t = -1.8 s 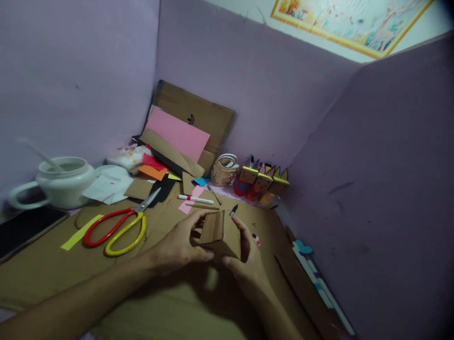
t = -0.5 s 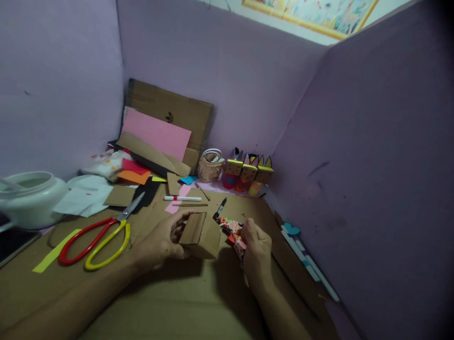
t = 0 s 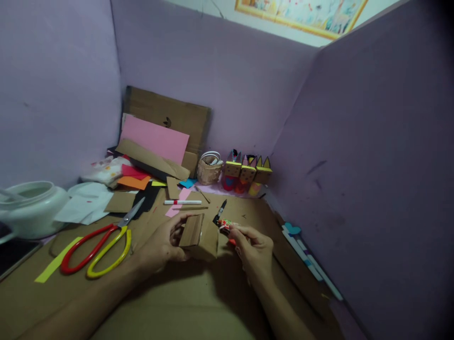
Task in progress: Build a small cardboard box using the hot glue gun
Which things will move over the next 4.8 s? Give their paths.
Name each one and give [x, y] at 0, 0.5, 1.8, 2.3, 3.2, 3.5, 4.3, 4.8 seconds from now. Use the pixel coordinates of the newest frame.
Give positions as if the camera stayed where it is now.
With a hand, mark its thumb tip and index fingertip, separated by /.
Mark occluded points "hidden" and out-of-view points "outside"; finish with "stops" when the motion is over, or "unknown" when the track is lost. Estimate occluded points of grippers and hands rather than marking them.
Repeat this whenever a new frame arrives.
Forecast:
small brown cardboard box: [199, 235] [199, 229] [193, 222] [193, 223] [198, 222] [196, 233] [191, 238] [195, 231]
left hand: [192, 257]/[198, 216] [193, 243]/[190, 210] [191, 235]/[184, 205] [191, 234]/[185, 207] [182, 221]/[187, 211] [190, 235]/[198, 218] [190, 227]/[196, 228] [184, 226]/[188, 211]
right hand: [232, 228]/[228, 235] [268, 214]/[266, 234] [263, 212]/[258, 228] [247, 219]/[247, 228] [196, 232]/[204, 207] [205, 237]/[206, 210] [193, 249]/[204, 210] [198, 246]/[201, 216]

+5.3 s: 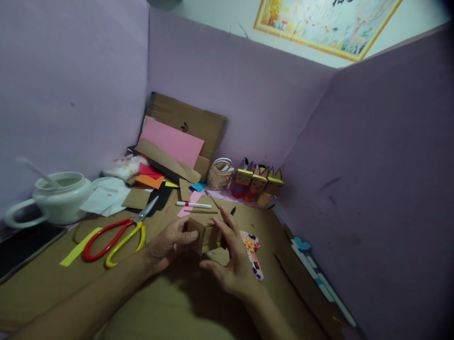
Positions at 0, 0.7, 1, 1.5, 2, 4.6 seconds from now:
small brown cardboard box: [208, 236] [208, 235] [204, 239] [200, 249] [195, 235] hidden
colorful patterned hot glue gun: [250, 248] [250, 248] [250, 248] [250, 248] [250, 248] [220, 238]
left hand: [203, 236]/[204, 230] [209, 235]/[210, 217] [206, 235]/[210, 215] [209, 240]/[205, 221] [201, 226]/[196, 213] unknown
right hand: [204, 260]/[213, 220] [216, 233]/[215, 232] [210, 241]/[215, 231] [205, 254]/[207, 225] [240, 215]/[241, 215] [216, 252]/[215, 226]

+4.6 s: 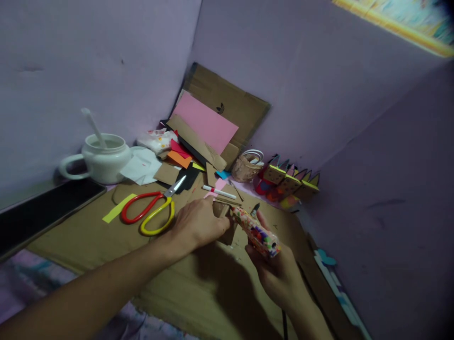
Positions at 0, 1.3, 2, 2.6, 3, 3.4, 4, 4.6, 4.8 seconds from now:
colorful patterned hot glue gun: [255, 232] [269, 234] [275, 227] [261, 234] [266, 237] [263, 240] stops
right hand: [248, 245]/[247, 218] [261, 246]/[257, 228] [277, 237]/[275, 242] [262, 250]/[259, 230] [268, 253]/[261, 244] [265, 255]/[258, 243] [262, 257]/[258, 240] [263, 257]/[259, 245] [265, 255]/[261, 241]

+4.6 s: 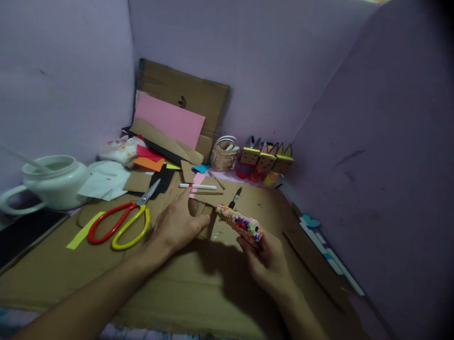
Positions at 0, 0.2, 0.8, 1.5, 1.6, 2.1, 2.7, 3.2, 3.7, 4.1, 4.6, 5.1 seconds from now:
small brown cardboard box: [202, 218] [203, 218] [203, 219] [203, 219] [203, 219] [205, 218] [204, 226] [202, 222] [205, 218] [205, 223] [212, 231] [224, 219]
colorful patterned hot glue gun: [241, 224] [244, 223] [246, 225] [245, 225] [245, 225] [255, 220] [236, 235] [238, 230] [251, 209] [253, 214] [249, 216] [249, 216]
left hand: [205, 214]/[196, 187] [204, 214]/[195, 187] [204, 215]/[195, 186] [204, 216]/[197, 187] [204, 216]/[197, 187] [206, 213]/[200, 191] [207, 220]/[202, 217] [204, 216]/[199, 205] [208, 218]/[204, 192] [203, 237]/[210, 191] [206, 251]/[209, 188] [225, 240]/[224, 204]
right hand: [241, 239]/[236, 229] [244, 238]/[238, 225] [246, 238]/[239, 224] [246, 239]/[238, 226] [246, 239]/[238, 227] [250, 234]/[246, 230] [246, 251]/[235, 222] [247, 244]/[237, 220] [251, 215]/[253, 214] [255, 221]/[263, 214] [218, 277]/[214, 200] [211, 236]/[235, 194]

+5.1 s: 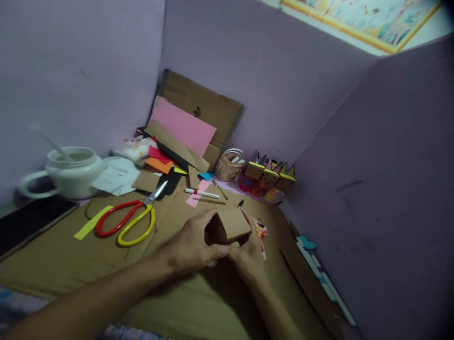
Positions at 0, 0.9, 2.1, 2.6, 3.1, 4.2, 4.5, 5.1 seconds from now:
small brown cardboard box: [228, 229] [233, 231] [243, 230] [233, 228] [231, 232] [230, 235] [233, 234] [234, 233]
left hand: [229, 249]/[230, 213] [202, 217]/[211, 201] [205, 216]/[206, 217] [219, 242]/[221, 241] [216, 241]/[220, 246] [221, 245]/[225, 247] stops
right hand: [215, 244]/[240, 206] [248, 242]/[244, 211] [267, 223]/[243, 207] [250, 225]/[239, 214] [239, 233]/[237, 217] [236, 241]/[234, 220] [237, 243]/[241, 221] [234, 240]/[240, 222]

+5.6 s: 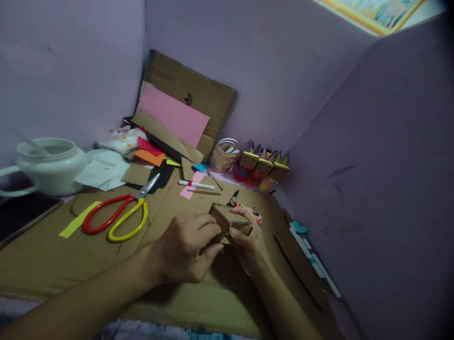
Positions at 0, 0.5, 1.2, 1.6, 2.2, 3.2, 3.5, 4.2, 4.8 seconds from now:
small brown cardboard box: [230, 223] [229, 223] [226, 217] [219, 214] [218, 227] [219, 224] [220, 229] [226, 217] [223, 226]
left hand: [217, 242]/[222, 239] [218, 242]/[222, 239] [209, 212]/[214, 209] [221, 223]/[214, 194] [213, 224]/[219, 213] [213, 211]/[209, 211] [212, 218]/[213, 208] [226, 236]/[218, 209] [226, 233]/[223, 208]
right hand: [228, 230]/[233, 211] [228, 231]/[233, 212] [233, 222]/[231, 208] [224, 230]/[226, 213] [218, 230]/[222, 219] [218, 235]/[229, 208] [214, 242]/[232, 204] [228, 226]/[238, 200] [227, 238]/[228, 202]

